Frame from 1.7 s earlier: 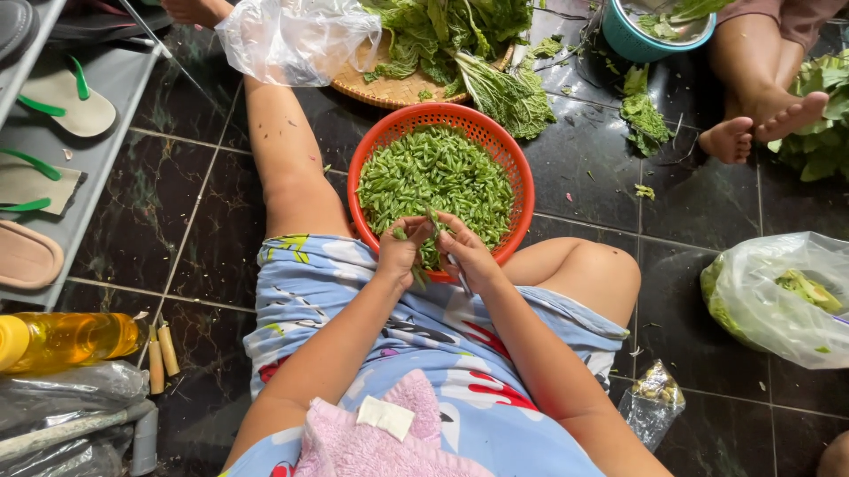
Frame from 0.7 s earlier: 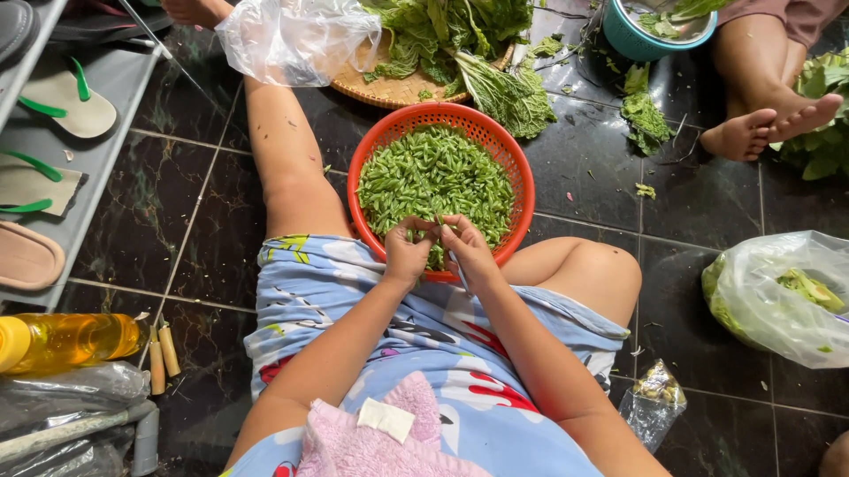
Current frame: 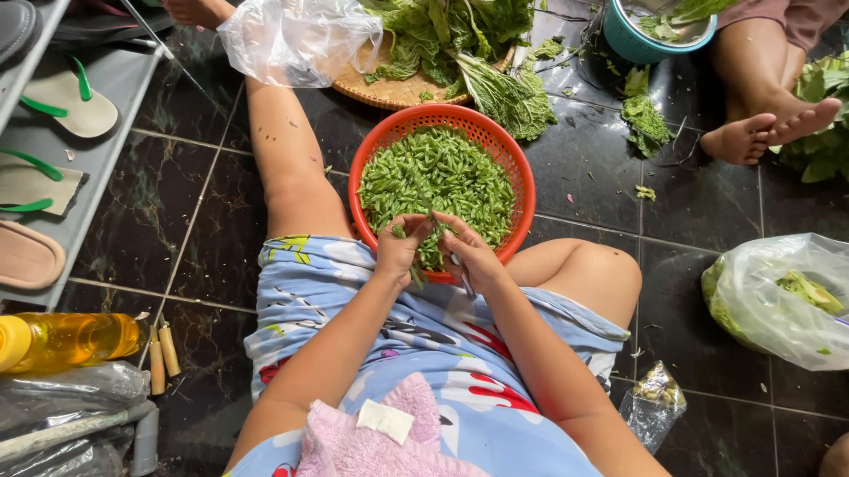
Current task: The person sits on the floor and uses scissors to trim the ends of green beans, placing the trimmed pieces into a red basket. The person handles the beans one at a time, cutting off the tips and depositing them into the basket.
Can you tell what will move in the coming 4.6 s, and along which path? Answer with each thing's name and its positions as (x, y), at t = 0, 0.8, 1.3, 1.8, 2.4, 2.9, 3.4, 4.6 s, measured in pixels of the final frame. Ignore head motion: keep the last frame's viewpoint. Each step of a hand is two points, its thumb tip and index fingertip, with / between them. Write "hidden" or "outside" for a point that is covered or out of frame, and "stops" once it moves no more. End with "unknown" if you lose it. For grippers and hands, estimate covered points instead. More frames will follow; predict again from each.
small metal knife: (448, 249) (448, 235) (451, 231) (445, 246) (446, 235) (443, 244) (448, 245) (448, 231)
left hand: (436, 220)/(427, 218) (443, 227)/(435, 221) (440, 222)/(431, 216) (431, 217)/(424, 218) (435, 217)/(427, 214) (433, 220)/(425, 217) (442, 234)/(442, 229) (370, 214)/(394, 206)

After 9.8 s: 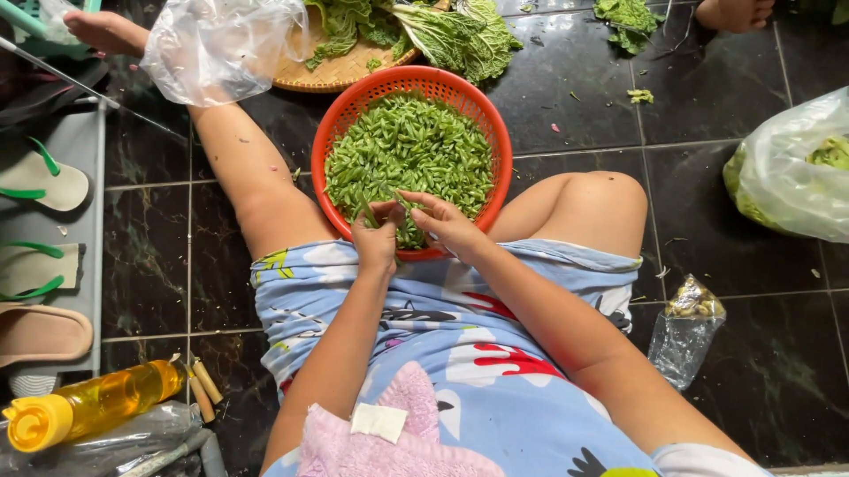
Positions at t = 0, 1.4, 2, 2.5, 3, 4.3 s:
small metal knife: (410, 213) (416, 228) (413, 220) (413, 223) (422, 228) (417, 221)

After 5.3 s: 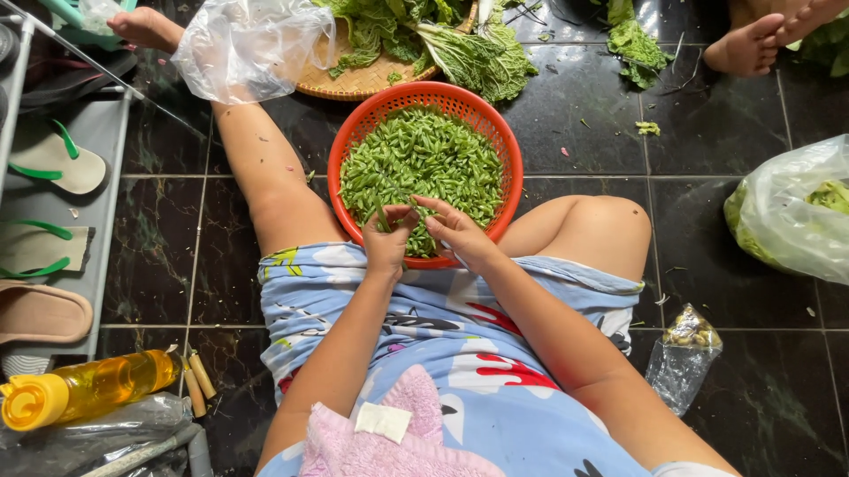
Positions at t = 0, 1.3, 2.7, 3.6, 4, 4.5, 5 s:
handful of long green beans: (389, 229) (388, 230) (391, 232) (392, 229) (400, 211) (407, 226) (401, 242)
left hand: (424, 209)/(411, 204) (418, 208)/(408, 203) (418, 208)/(409, 206) (423, 211)/(412, 209) (417, 209)/(410, 194) (413, 204)/(425, 218) (415, 201)/(416, 218)
right hand: (427, 219)/(416, 198) (430, 214)/(420, 195) (422, 219)/(414, 201) (426, 217)/(418, 206) (432, 208)/(436, 191) (435, 219)/(421, 198) (438, 217)/(422, 199)

